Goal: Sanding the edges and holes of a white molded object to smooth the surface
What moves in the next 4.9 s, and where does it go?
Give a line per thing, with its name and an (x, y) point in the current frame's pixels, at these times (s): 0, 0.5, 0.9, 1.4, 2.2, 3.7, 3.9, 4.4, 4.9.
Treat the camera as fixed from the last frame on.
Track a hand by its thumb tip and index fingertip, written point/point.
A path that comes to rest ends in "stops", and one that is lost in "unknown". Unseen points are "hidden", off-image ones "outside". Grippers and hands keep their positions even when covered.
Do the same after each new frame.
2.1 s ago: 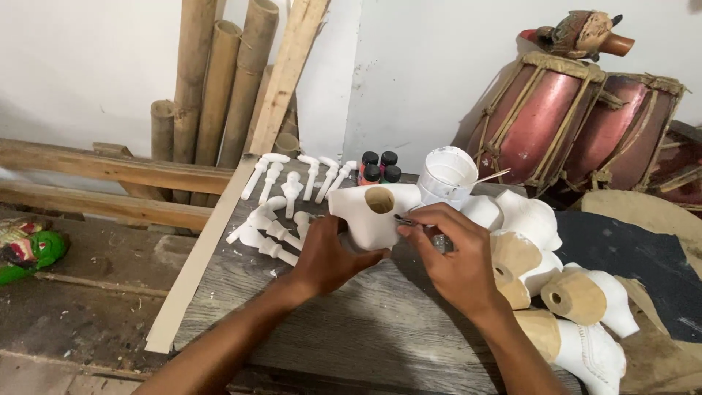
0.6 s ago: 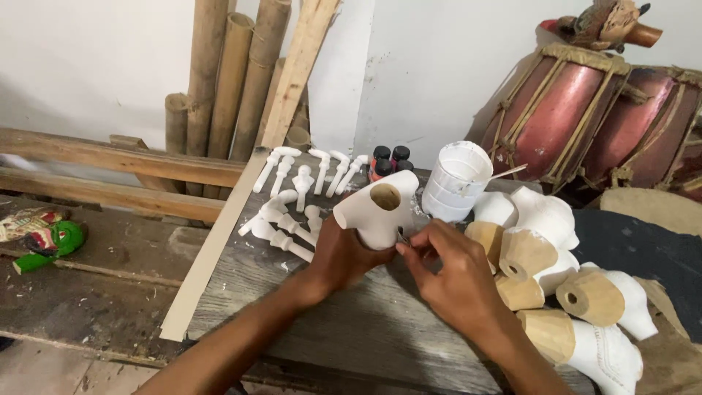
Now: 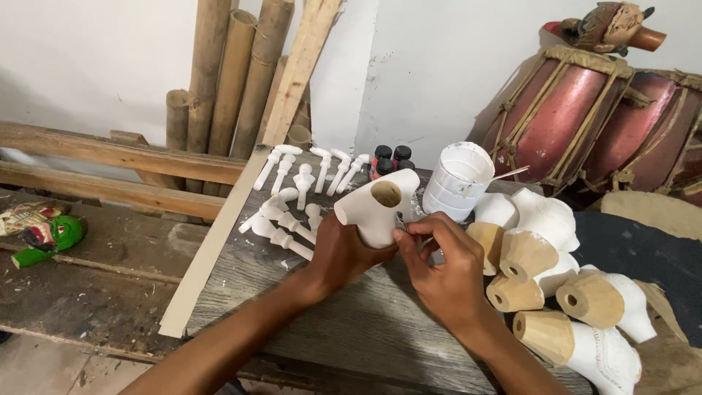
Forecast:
white puppet torso: (378, 213) (381, 214) (382, 214) (382, 218) (385, 223) (391, 240) (385, 231) stops
small folded gray sandpaper: (401, 223) (426, 204) (432, 215) (422, 225) (420, 233) (410, 247) (402, 250) stops
left hand: (406, 244)/(372, 217) (409, 250)/(368, 215) (411, 251)/(385, 216) (399, 241)/(388, 223) (364, 220)/(354, 240) (411, 288)/(391, 208) (405, 273)/(385, 208) (406, 276)/(383, 205) (402, 278)/(376, 202)
right hand: (397, 230)/(409, 234) (423, 212)/(435, 207) (432, 224)/(437, 205) (419, 230)/(420, 215) (409, 238)/(415, 226) (413, 251)/(419, 237) (408, 256)/(409, 247) (408, 254)/(416, 242) (411, 250)/(415, 240)

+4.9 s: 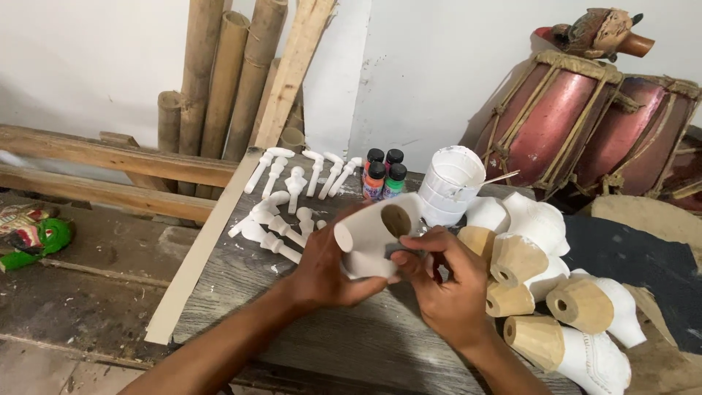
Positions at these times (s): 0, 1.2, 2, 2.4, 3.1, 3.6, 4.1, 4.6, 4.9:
white puppet torso: (373, 238) (379, 245) (366, 228) (369, 217) (358, 215) (361, 219) (365, 217) (369, 220) (372, 219)
small folded gray sandpaper: (394, 250) (404, 247) (390, 252) (410, 226) (398, 238) (395, 238) (404, 225) stops
left hand: (393, 282)/(366, 205) (397, 289)/(377, 217) (376, 266)/(363, 205) (389, 249)/(370, 192) (370, 229)/(349, 197) (357, 222)/(353, 193) (384, 223)/(353, 224) (388, 252)/(346, 181) (386, 254)/(334, 173)
right hand: (400, 254)/(404, 244) (410, 251)/(412, 240) (395, 259)/(399, 247) (408, 239)/(420, 229) (389, 243)/(406, 246) (392, 246)/(403, 227) (401, 231)/(404, 217) (410, 230)/(410, 209) (411, 229)/(409, 218)

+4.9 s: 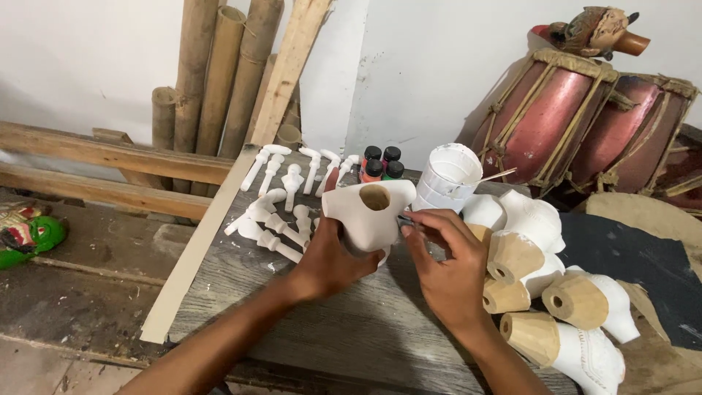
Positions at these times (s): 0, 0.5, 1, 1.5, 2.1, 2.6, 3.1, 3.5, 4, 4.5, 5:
white puppet torso: (369, 217) (366, 213) (361, 206) (364, 210) (368, 217) (376, 229) (368, 224) (363, 215) (373, 231) (365, 219) (362, 215)
small folded gray sandpaper: (406, 221) (414, 223) (390, 233) (397, 228) (397, 227) (406, 227) (400, 231) (394, 235) (411, 227) (385, 239) (399, 231)
left hand: (383, 252)/(331, 171) (385, 250)/(339, 172) (379, 237)/(339, 178) (384, 250)/(345, 181) (386, 258)/(354, 190) (389, 271)/(367, 201) (384, 266)/(354, 195) (384, 251)/(346, 186) (386, 270)/(363, 206) (381, 252)/(354, 191) (383, 256)/(341, 185)
right hand: (408, 227)/(406, 216) (411, 229)/(417, 224) (387, 244)/(392, 242) (394, 236)/(403, 241) (395, 234)/(403, 243) (405, 236)/(414, 240) (400, 241)/(409, 245) (392, 243)/(405, 252) (408, 236)/(415, 238) (384, 248)/(394, 252) (398, 240)/(404, 243)

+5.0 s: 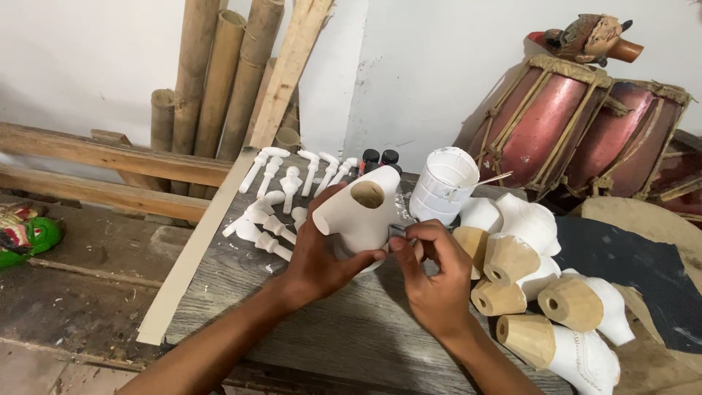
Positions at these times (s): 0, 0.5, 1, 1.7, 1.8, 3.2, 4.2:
white puppet torso: (360, 216) (351, 207) (361, 218) (363, 222) (360, 219) (365, 231) (354, 215)
left hand: (381, 257)/(340, 186) (372, 238)/(334, 178) (378, 260)/(342, 187) (382, 265)/(351, 193) (378, 258)/(346, 188) (378, 274)/(357, 200) (372, 255)/(331, 183)
right hand: (395, 240)/(402, 243) (377, 250)/(386, 241) (395, 240)/(400, 240) (396, 241)/(403, 239) (393, 241)/(400, 244) (396, 240)/(403, 242) (383, 245)/(392, 257)

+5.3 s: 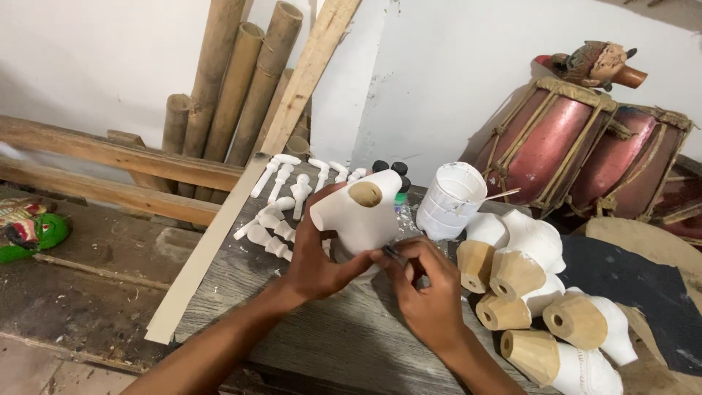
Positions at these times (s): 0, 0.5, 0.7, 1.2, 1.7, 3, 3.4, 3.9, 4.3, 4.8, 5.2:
white puppet torso: (360, 217) (372, 232) (379, 235) (379, 226) (376, 224) (375, 225) (377, 222) (375, 224) (374, 226) (383, 231) (383, 230)
small folded gray sandpaper: (393, 253) (406, 246) (411, 243) (414, 236) (407, 237) (404, 250) (412, 242) (409, 241) (407, 246) (423, 228) (415, 234)
left hand: (375, 252)/(339, 185) (386, 275)/(361, 204) (385, 275)/(372, 208) (388, 264)/(361, 197) (383, 251)/(343, 189) (395, 254)/(347, 192) (397, 257)/(348, 190) (389, 262)/(349, 199) (394, 261)/(347, 192) (397, 268)/(355, 202) (403, 267)/(358, 198)
right hand: (378, 259)/(388, 264) (405, 252)/(410, 261) (408, 252)/(413, 261) (410, 244)/(413, 244) (406, 246)/(406, 242) (401, 254)/(403, 244) (408, 249)/(411, 240) (405, 248)/(409, 248) (407, 251)/(407, 245) (423, 236)/(430, 233) (417, 236)/(421, 235)

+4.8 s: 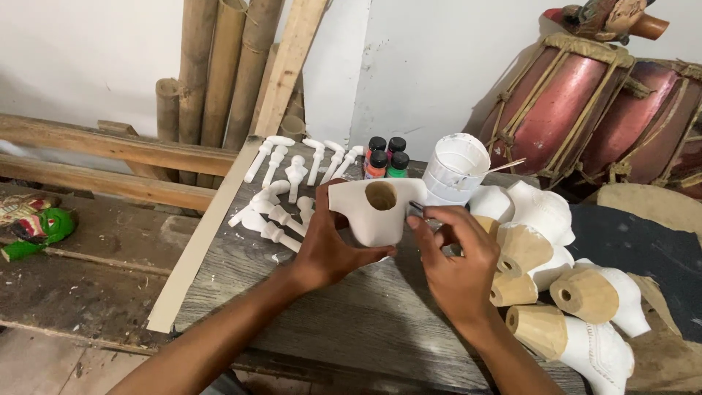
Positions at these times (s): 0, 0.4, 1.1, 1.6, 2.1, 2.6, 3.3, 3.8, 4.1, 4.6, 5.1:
white puppet torso: (376, 213) (376, 212) (376, 217) (374, 212) (379, 217) (379, 215) (381, 220) (380, 224) (381, 225) (380, 230) (384, 237)
small folded gray sandpaper: (417, 208) (408, 216) (421, 203) (403, 224) (422, 203) (404, 224) (421, 208) (433, 205) (422, 217) (415, 219) (425, 215)
left hand: (392, 251)/(346, 183) (397, 251)/(349, 179) (391, 250)/(346, 176) (392, 251)/(348, 179) (397, 256)/(349, 180) (395, 254)/(349, 179) (396, 258)/(350, 182) (391, 252)/(354, 197) (390, 249)/(368, 206) (384, 247)/(369, 221) (386, 244)/(377, 227)
right hand: (417, 217)/(424, 214) (411, 217)/(414, 216) (427, 207)/(433, 202) (401, 221)/(403, 224) (425, 208)/(429, 206) (404, 225)/(407, 227) (425, 208)/(425, 206) (438, 208)/(440, 205) (422, 219)/(424, 219) (416, 219)/(421, 219) (427, 215)/(423, 208)

